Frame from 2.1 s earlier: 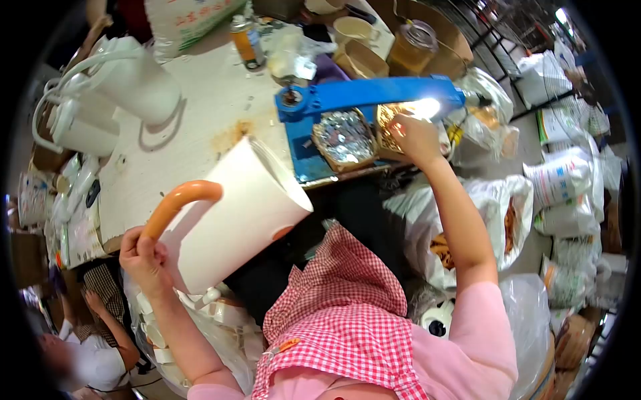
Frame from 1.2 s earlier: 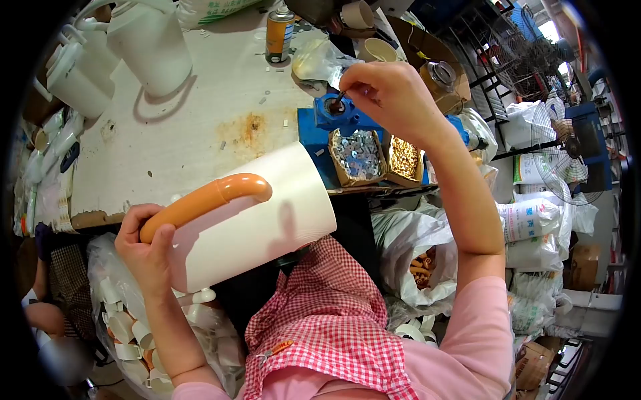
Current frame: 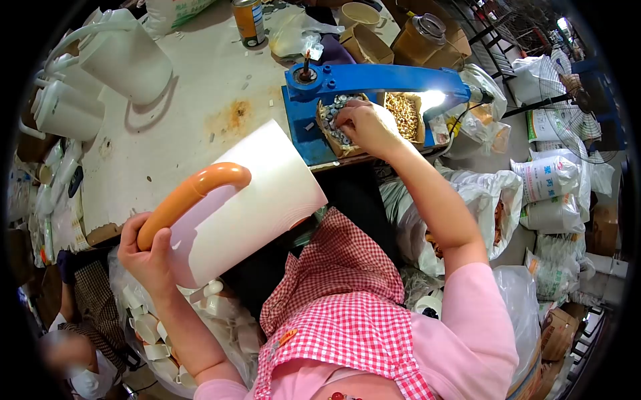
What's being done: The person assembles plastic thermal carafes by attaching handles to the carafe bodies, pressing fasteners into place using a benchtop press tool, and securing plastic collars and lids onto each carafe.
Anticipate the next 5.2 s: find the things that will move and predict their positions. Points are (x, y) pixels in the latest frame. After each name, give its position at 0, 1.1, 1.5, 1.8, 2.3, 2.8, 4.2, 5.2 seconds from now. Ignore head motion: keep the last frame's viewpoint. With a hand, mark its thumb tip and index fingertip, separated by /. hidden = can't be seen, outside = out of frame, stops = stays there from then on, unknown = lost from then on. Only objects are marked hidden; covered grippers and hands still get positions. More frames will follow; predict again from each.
white carafe with orange handle: (240, 208) (231, 202) (210, 147) (268, 80) (284, 70) (297, 97) (304, 99) (337, 309)
left hand: (166, 226)/(152, 219) (162, 226)/(150, 220) (120, 170)/(113, 171) (176, 66)/(154, 69) (208, 59)/(183, 60) (298, 28)/(271, 31) (313, 57)/(281, 42) (235, 293)/(244, 269)
right hand: (344, 126)/(340, 123) (323, 62)/(321, 61) (287, 132)/(272, 123) (351, 89)/(335, 74) (355, 94)/(342, 79) (355, 85)/(338, 82) (357, 83)/(338, 81) (453, 281)/(458, 278)

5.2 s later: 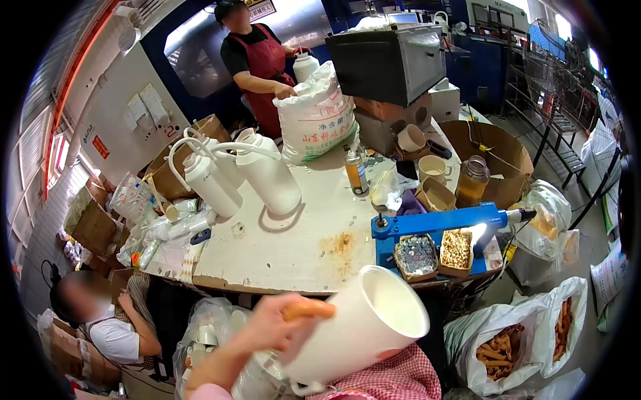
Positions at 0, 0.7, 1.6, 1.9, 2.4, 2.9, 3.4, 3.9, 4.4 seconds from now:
white carafe with orange handle: (356, 330) (391, 340) (395, 328) (385, 333) (376, 329) (377, 341) (173, 245) (178, 219) (178, 219)
round white threaded base cap: hidden hidden (449, 302) (448, 308) (440, 300) (459, 310) (228, 265) (219, 260) (219, 260)
white carafe without side handle: (268, 177) (268, 177) (268, 177) (268, 177) (268, 177) (268, 177) (268, 177) (268, 177) (261, 259)
left hand: (308, 319)/(318, 309) (369, 338)/(370, 328) (361, 356)/(358, 346) (362, 357)/(363, 342) (366, 370)/(362, 349) (345, 376)/(353, 352) (195, 250)/(194, 248) (223, 194)/(215, 170) (177, 244)/(172, 238)
right hand: (496, 395)/(504, 393) outside/(522, 394) (442, 340)/(450, 303) (437, 341)/(443, 307) (420, 314)/(428, 301) (463, 268)/(443, 270) (416, 306)/(404, 314) (377, 313)/(373, 315) (346, 288)/(345, 282)

